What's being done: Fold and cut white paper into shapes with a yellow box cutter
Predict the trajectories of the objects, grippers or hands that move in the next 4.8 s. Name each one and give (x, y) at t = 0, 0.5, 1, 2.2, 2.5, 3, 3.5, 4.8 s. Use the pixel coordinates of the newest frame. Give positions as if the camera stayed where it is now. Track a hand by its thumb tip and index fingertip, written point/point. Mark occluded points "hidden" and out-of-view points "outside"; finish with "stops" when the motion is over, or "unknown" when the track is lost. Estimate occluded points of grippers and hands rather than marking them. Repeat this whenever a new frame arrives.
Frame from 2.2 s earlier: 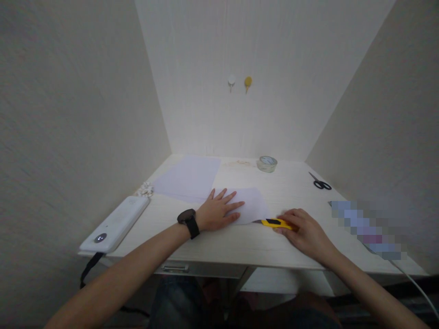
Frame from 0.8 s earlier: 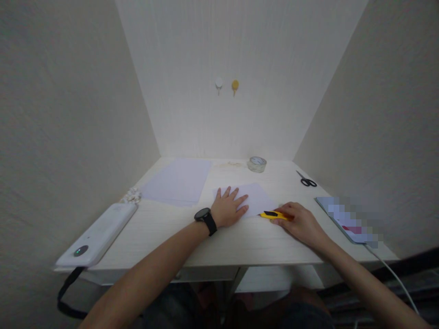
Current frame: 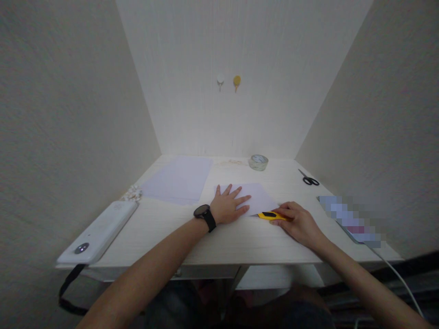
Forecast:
yellow box cutter: (274, 217) (274, 218) (267, 216) (261, 219) (258, 219) (258, 222) (254, 221) (288, 190)
white paper sheet: (248, 199) (243, 200) (240, 200) (240, 201) (240, 201) (240, 201) (239, 202) (235, 200)
left hand: (249, 209)/(251, 196) (237, 206)/(239, 194) stops
right hand: (273, 219)/(270, 213) (274, 220)/(271, 213) (267, 218)/(265, 212) (262, 222)/(260, 216) (258, 222)/(256, 214) (259, 225)/(257, 218) (256, 224)/(254, 217) (289, 192)/(293, 193)

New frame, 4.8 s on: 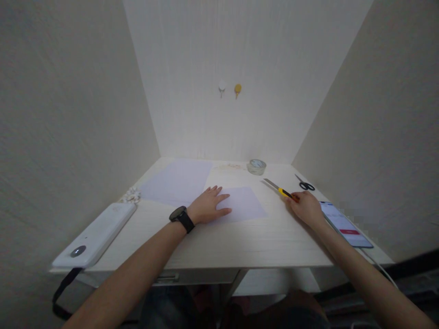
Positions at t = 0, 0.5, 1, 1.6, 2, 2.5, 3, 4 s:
yellow box cutter: (286, 194) (290, 191) (296, 199) stops
white paper sheet: (235, 204) (239, 206) (236, 202) (233, 209) (224, 197) (233, 192) (236, 182) (242, 188)
white paper sheet: hidden hidden hidden hidden hidden (204, 191) (195, 187) (191, 184)
left hand: (231, 211)/(229, 195) (246, 226)/(244, 208) (243, 218)/(237, 202) (227, 191)/(222, 181) (219, 188)/(216, 189) (200, 175)/(193, 185) (202, 173)/(197, 165) (221, 174)/(216, 176)
right hand: (287, 196)/(290, 198) (285, 191)/(292, 191) (248, 184)/(253, 191) (248, 192)/(244, 186) (240, 179)/(243, 176) (239, 186)/(245, 190) (249, 176)/(247, 182) (246, 187)/(248, 190)

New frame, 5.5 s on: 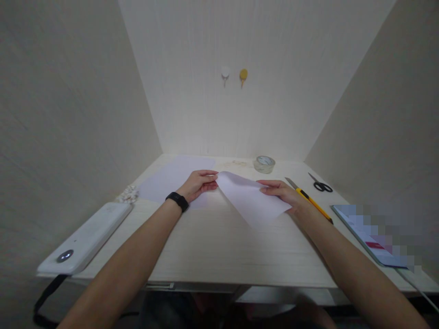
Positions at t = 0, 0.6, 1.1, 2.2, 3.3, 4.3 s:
white paper sheet: (252, 196) (247, 188) (243, 193) (241, 205) (249, 218) (246, 222)
left hand: (217, 179)/(217, 174) (216, 177)/(215, 172) (219, 177)/(215, 174) (234, 183)/(232, 178) (243, 190)/(249, 187) (247, 189)/(249, 182)
right hand: (262, 192)/(255, 183) (258, 195)/(251, 187) (254, 191)/(248, 179) (251, 178)/(246, 179) (250, 177)/(255, 182) (251, 173)/(253, 179)

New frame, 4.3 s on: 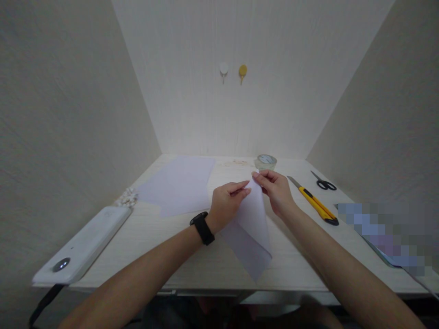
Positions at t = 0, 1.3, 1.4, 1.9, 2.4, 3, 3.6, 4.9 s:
white paper sheet: (250, 225) (245, 175) (248, 174) (247, 177) (247, 168) (248, 158) (247, 160) (247, 164)
left hand: (250, 190)/(251, 183) (249, 143)/(257, 139) (253, 145)/(257, 138) (253, 148)/(256, 138) (247, 139)/(249, 134) (247, 139)/(251, 129) (249, 142)/(255, 132) (253, 142)/(260, 133)
right hand: (253, 174)/(255, 179) (258, 128)/(261, 130) (259, 128)/(261, 130) (259, 127)/(260, 130) (250, 132)/(249, 142) (250, 129)/(250, 139) (259, 122)/(262, 125) (258, 124)/(262, 125)

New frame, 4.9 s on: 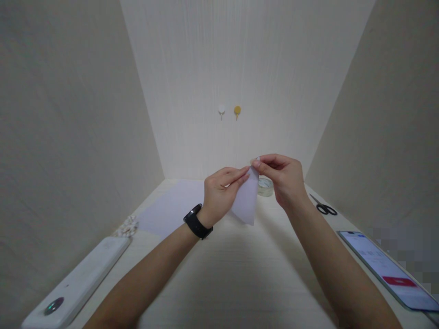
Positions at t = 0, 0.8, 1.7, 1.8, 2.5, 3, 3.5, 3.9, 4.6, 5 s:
white paper sheet: (244, 196) (244, 197) (246, 207) (247, 209) (243, 211) (242, 203) (244, 216) (234, 212) (217, 190) (233, 203)
left hand: (249, 176)/(253, 169) (249, 178)/(255, 171) (253, 180)/(252, 176) (253, 181)/(252, 176) (248, 177)/(246, 178) (244, 172)/(240, 172) (242, 171)/(241, 175) (233, 164)/(231, 169) (196, 144)/(195, 148) (215, 161)/(214, 166)
right hand: (251, 163)/(256, 162) (252, 162)/(257, 162) (255, 162)/(258, 165) (255, 161)/(257, 166) (245, 168)/(248, 175) (243, 171)/(245, 177) (238, 182)/(241, 188) (233, 185)/(238, 193) (242, 190)/(248, 198) (262, 170)/(261, 174)

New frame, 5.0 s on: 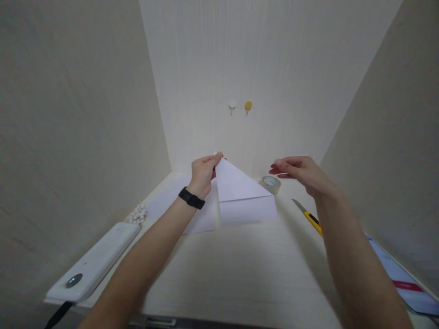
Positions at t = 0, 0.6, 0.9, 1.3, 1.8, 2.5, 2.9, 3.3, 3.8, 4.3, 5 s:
white paper sheet: (241, 196) (263, 256) (259, 255) (258, 258) (245, 247) (255, 246) (253, 258) (265, 247) (265, 246) (257, 253) (244, 184)
left hand: (225, 153)/(223, 159) (238, 216)/(235, 216) (231, 220)/(227, 220) (233, 228)/(231, 229) (222, 219)/(218, 221) (230, 226)/(230, 227) (238, 240)/(234, 241) (230, 234)/(226, 235) (225, 209)/(225, 215) (237, 237)/(233, 239) (235, 198)/(231, 200)
right hand: (273, 165)/(270, 169) (247, 227)/(249, 228) (245, 228)/(246, 230) (247, 233)/(245, 234) (265, 229)/(263, 230) (251, 230)/(259, 234) (247, 236)/(253, 240) (264, 227)/(266, 230) (263, 227)/(264, 229) (258, 232)/(256, 232) (264, 208)/(251, 194)

